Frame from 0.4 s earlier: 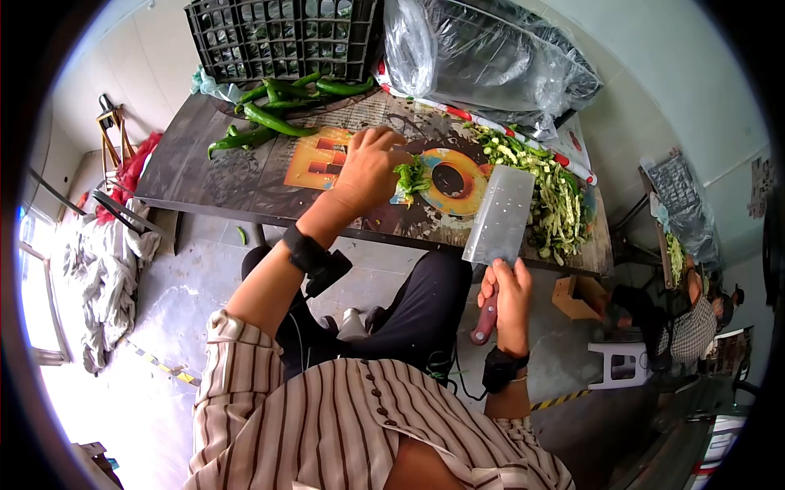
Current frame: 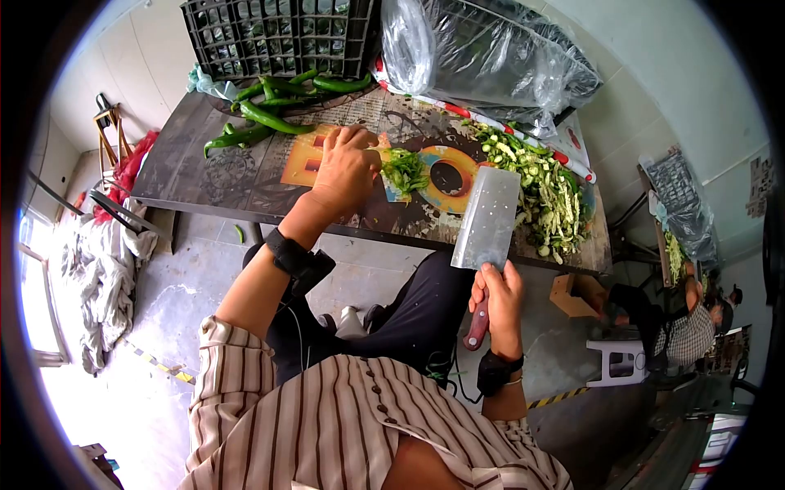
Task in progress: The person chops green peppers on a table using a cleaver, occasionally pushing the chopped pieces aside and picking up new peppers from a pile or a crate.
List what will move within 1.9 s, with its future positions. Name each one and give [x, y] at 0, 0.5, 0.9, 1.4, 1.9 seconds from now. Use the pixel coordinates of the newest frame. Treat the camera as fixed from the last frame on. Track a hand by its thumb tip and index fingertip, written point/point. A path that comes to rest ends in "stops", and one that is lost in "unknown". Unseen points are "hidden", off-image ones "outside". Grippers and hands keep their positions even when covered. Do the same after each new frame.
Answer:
cleaver with reddish wooden handle: [485, 239] [475, 238] [435, 235] [372, 212] [420, 207]
bunch of green pepper stem ends: [405, 173] [405, 173] [405, 173] [399, 169] [383, 165]
left hand: [372, 167]/[375, 168] [372, 168]/[374, 167] [299, 164]/[308, 153] [278, 169]/[285, 155] [280, 168]/[287, 156]
right hand: [484, 262]/[485, 271] [475, 261]/[475, 267] [443, 265]/[443, 269] [381, 227]/[386, 234] [431, 229]/[433, 236]

